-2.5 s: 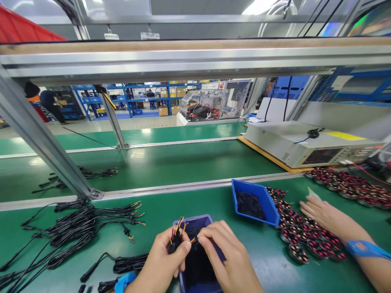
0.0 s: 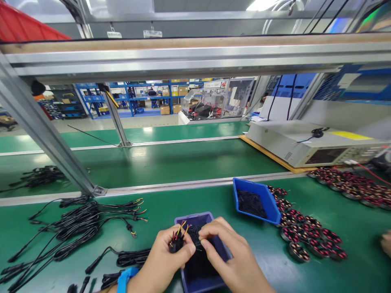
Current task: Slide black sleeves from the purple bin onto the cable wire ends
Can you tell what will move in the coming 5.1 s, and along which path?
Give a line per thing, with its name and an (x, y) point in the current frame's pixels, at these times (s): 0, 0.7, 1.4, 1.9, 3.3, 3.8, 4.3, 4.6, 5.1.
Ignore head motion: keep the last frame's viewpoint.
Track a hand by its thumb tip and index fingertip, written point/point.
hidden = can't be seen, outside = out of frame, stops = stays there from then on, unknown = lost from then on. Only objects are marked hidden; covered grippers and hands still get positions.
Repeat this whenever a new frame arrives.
bundle of black cables with red and yellow wire ends: (177, 243) (180, 243) (171, 232) (176, 237) (179, 241) (179, 242) (181, 244) (182, 245) (179, 242)
small black sleeve: (199, 238) (197, 246) hidden hidden hidden hidden hidden hidden hidden
left hand: (199, 239)/(190, 250) (198, 242)/(194, 237) (187, 222)/(185, 229) (194, 228)/(188, 236) (196, 234)/(192, 242) (197, 235)/(192, 244) (199, 239)/(194, 248) (200, 240)/(194, 250) (196, 235)/(191, 245)
right hand: (206, 233)/(200, 239) (196, 244)/(192, 247) (191, 244)/(195, 254) (207, 230)/(200, 236) (207, 232)/(202, 232) (206, 234)/(199, 236) (204, 227)/(203, 228) (202, 227)/(202, 228) (203, 235)/(192, 231)

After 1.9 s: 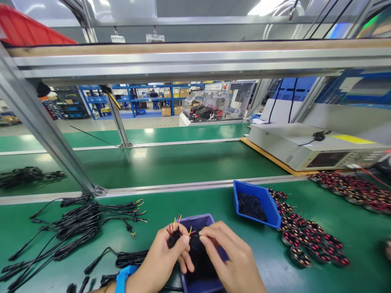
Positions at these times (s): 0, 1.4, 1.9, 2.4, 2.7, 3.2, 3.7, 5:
bundle of black cables with red and yellow wire ends: (175, 238) (178, 243) (178, 244) (179, 246) (181, 247) (178, 243) (178, 244) (177, 278)
small black sleeve: (197, 235) (201, 238) (198, 239) (201, 236) (201, 237) (194, 239) (195, 248) hidden
left hand: (193, 229)/(187, 238) (195, 236)/(191, 244) (196, 237)/(191, 246) (198, 240)/(192, 250) (199, 242)/(193, 252) (195, 236)/(190, 247) (196, 241)/(192, 250) (194, 276)/(197, 279)
right hand: (206, 232)/(199, 238) (206, 234)/(201, 234) (205, 236)/(198, 238) (203, 229)/(202, 230) (201, 229)/(201, 230) (202, 237)/(191, 233) (197, 242)/(196, 253) unknown

